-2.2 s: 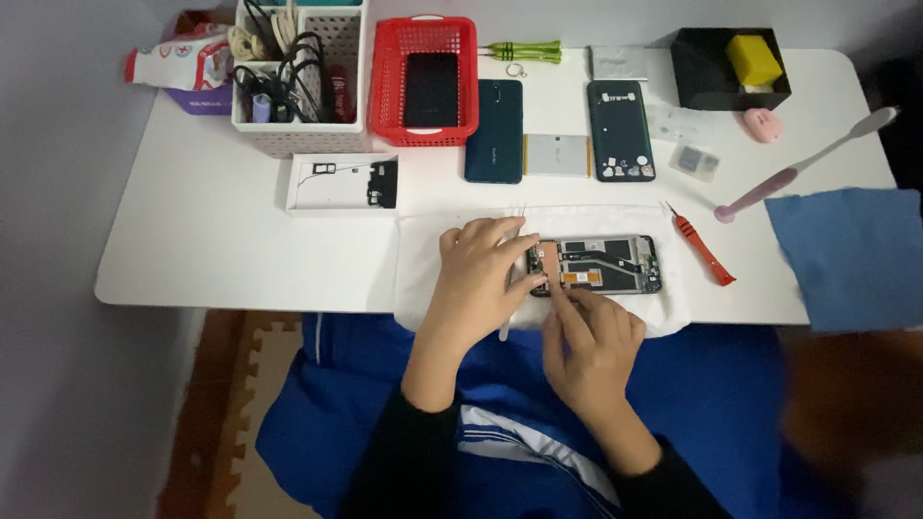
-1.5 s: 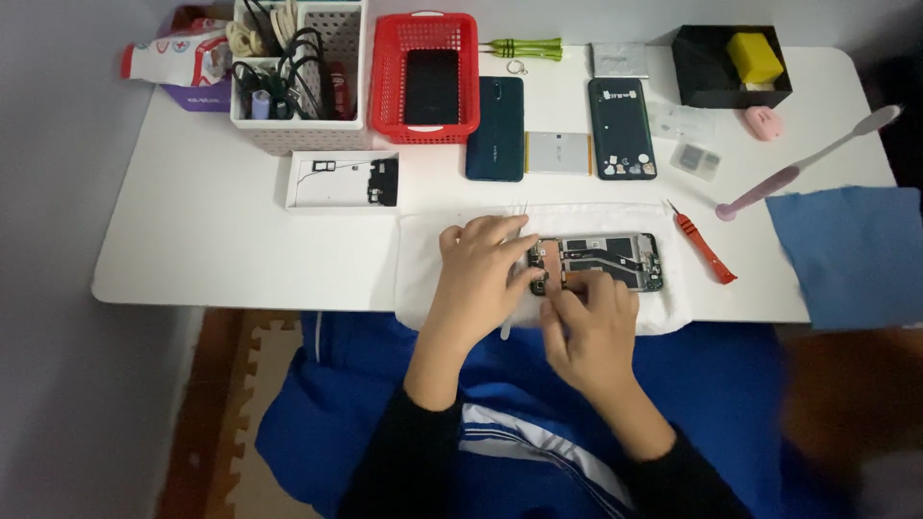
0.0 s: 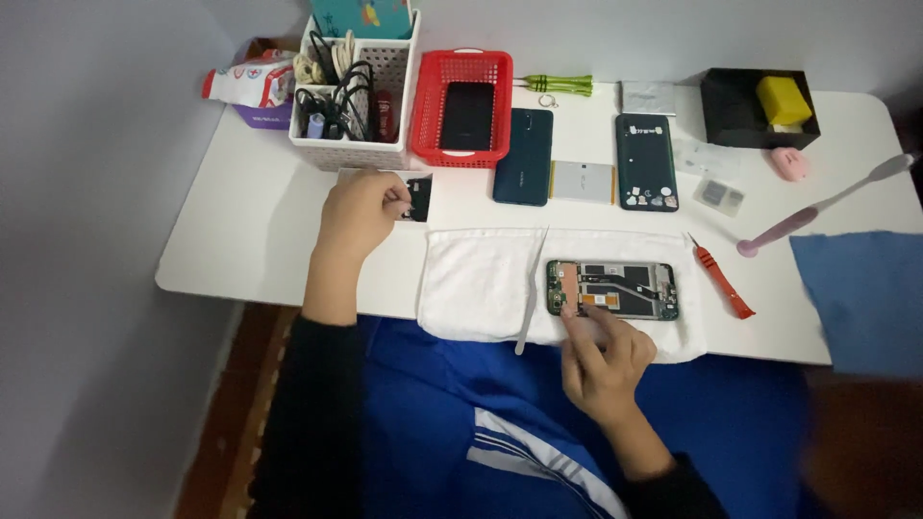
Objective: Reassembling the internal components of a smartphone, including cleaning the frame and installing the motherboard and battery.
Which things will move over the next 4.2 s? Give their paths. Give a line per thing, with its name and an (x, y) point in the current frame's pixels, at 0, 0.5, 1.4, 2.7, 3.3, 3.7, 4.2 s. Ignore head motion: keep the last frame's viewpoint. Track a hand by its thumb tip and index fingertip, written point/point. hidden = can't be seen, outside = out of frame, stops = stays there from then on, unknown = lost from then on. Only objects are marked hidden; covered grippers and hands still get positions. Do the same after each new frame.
left hand: (401, 205)/(404, 201) (401, 201)/(404, 204) (344, 191)/(354, 186) (355, 171)/(360, 166) (389, 210)/(391, 208) (384, 199)/(388, 200) (394, 231)/(391, 219)

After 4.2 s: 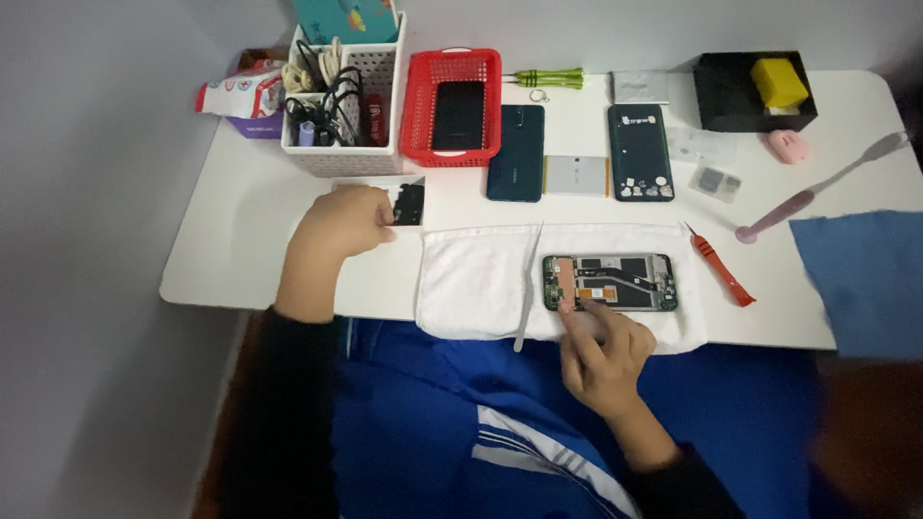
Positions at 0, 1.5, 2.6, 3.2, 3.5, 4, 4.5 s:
left hand: (389, 233)/(387, 221) (395, 230)/(391, 220) (401, 228)/(402, 218) (406, 232)/(407, 222) (404, 228)/(398, 222) (410, 230)/(381, 221) (397, 232)/(397, 219)

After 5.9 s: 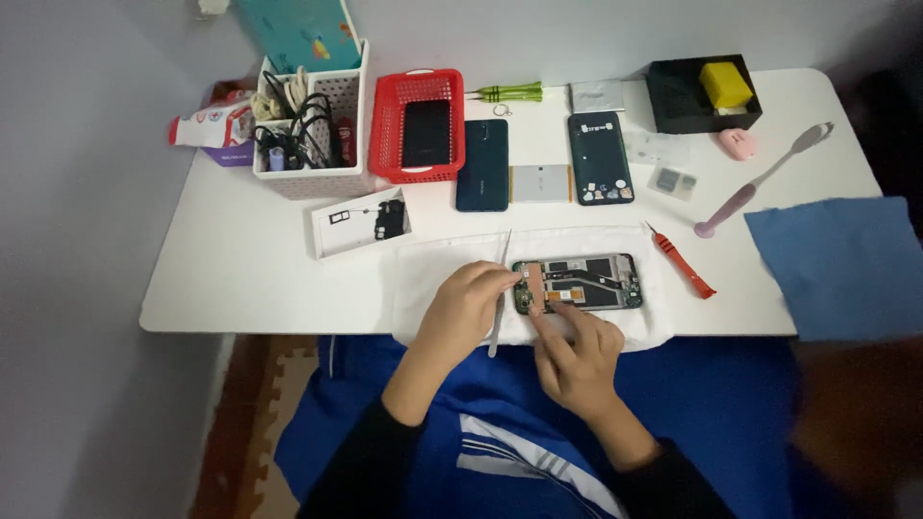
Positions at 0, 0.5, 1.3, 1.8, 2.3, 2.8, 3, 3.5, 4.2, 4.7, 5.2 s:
left hand: (502, 280)/(520, 273) (512, 279)/(523, 280) (521, 280)/(523, 278) (520, 285)/(522, 280) (510, 288)/(515, 284) (516, 304)/(519, 292) (516, 302)/(519, 296) (518, 302)/(518, 301) (515, 301)/(516, 302) (518, 305)/(518, 295) (521, 310)/(516, 289)
right hand: (543, 336)/(527, 312) (543, 337)/(530, 310) (541, 337)/(529, 311) (534, 315)/(530, 290) (514, 299)/(533, 297) (527, 302)/(535, 301) (531, 299)/(532, 294) (526, 301)/(537, 306) (528, 299)/(534, 298) (574, 266)/(567, 271) (590, 320)/(604, 235)

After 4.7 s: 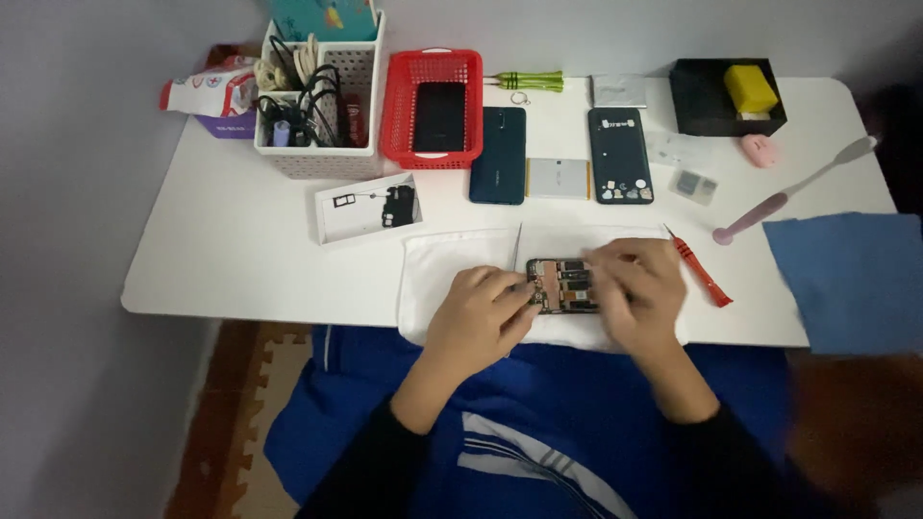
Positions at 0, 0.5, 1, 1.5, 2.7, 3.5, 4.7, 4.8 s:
silver phone battery with yellow ends: (558, 179) (558, 179) (558, 179) (558, 179) (573, 194) (593, 282) (565, 277) (570, 278)
opened smartphone chassis: (584, 285) (593, 284) (590, 289) (598, 288) (654, 299) stops
left hand: (536, 304)/(536, 294) (540, 310)/(535, 288) (533, 306)/(533, 282) (555, 226)/(557, 184) (565, 190)/(571, 170) (594, 257)/(610, 257) (523, 257)/(563, 217) (531, 261)/(572, 220)
right hand: (597, 268)/(589, 272) (606, 323)/(627, 237) (593, 322)/(612, 246) (602, 309)/(638, 236) (635, 286)/(649, 247) (582, 313)/(590, 293) (571, 354)/(572, 317) (566, 335)/(568, 296)

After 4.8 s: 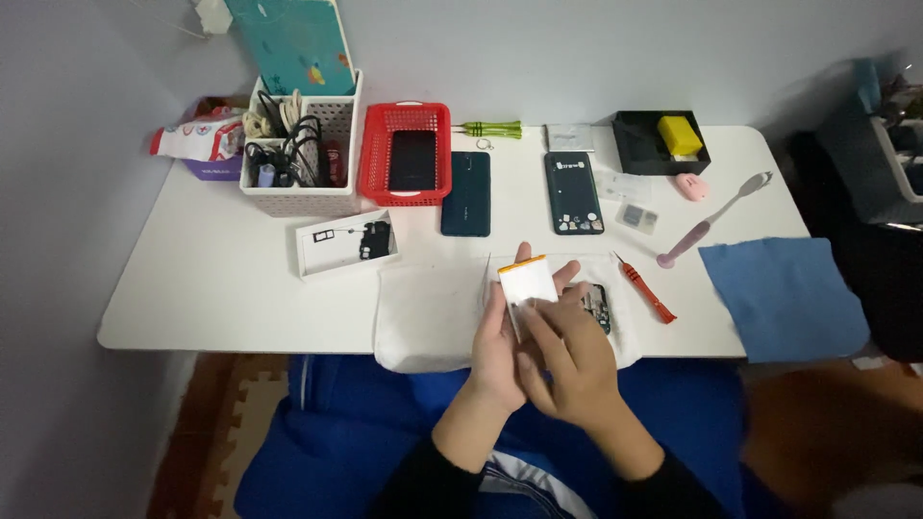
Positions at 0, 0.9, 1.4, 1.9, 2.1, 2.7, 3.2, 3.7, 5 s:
silver phone battery with yellow ends: (529, 296) (541, 314) (551, 306) (541, 313) (542, 289) (544, 316) (542, 318) (537, 317) (557, 301)
left hand: (494, 281)/(529, 245) (542, 298)/(540, 286) (517, 286)/(549, 259) (508, 286)/(534, 252) (512, 286)/(539, 256) (508, 292)/(534, 254) (499, 288)/(525, 251) (493, 286)/(528, 252) (537, 325)/(528, 279)
right hand: (527, 346)/(527, 311) (577, 357)/(592, 328) (537, 332)/(537, 304) (539, 357)/(534, 331) (533, 326)/(528, 295) (544, 359)/(552, 331) (536, 380)/(531, 349) (532, 368)/(555, 321) (581, 287)/(581, 271)

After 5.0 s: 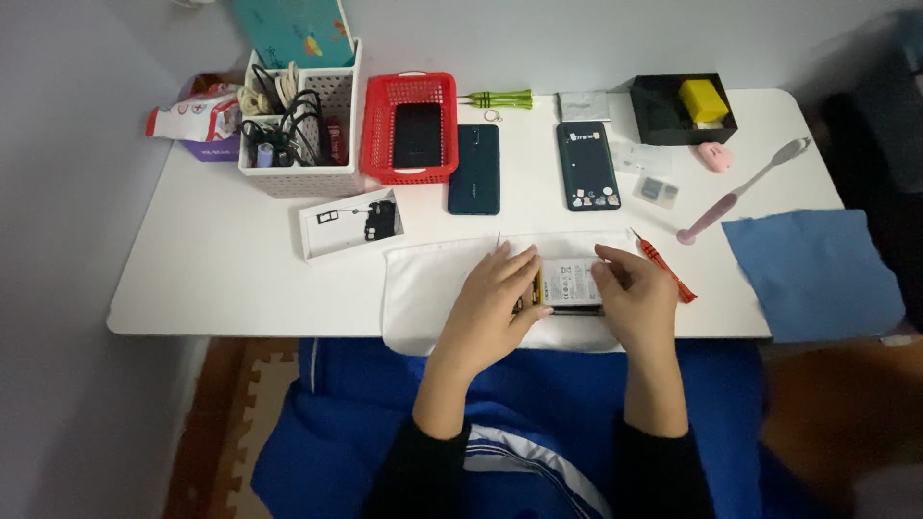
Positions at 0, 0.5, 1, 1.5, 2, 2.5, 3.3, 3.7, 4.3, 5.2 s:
left hand: (550, 308)/(540, 260) (547, 309)/(546, 274) (547, 305)/(546, 273) (546, 306)/(546, 272) (549, 318)/(547, 282) (558, 321)/(553, 290) (348, 213)/(353, 207) (357, 207)/(358, 205) (397, 220)/(392, 218) (517, 272)/(516, 267)
right hand: (597, 268)/(597, 251) (597, 270)/(592, 257) (597, 275)/(605, 261) (594, 276)/(595, 271) (587, 307)/(587, 284) (591, 312)/(588, 284) stops

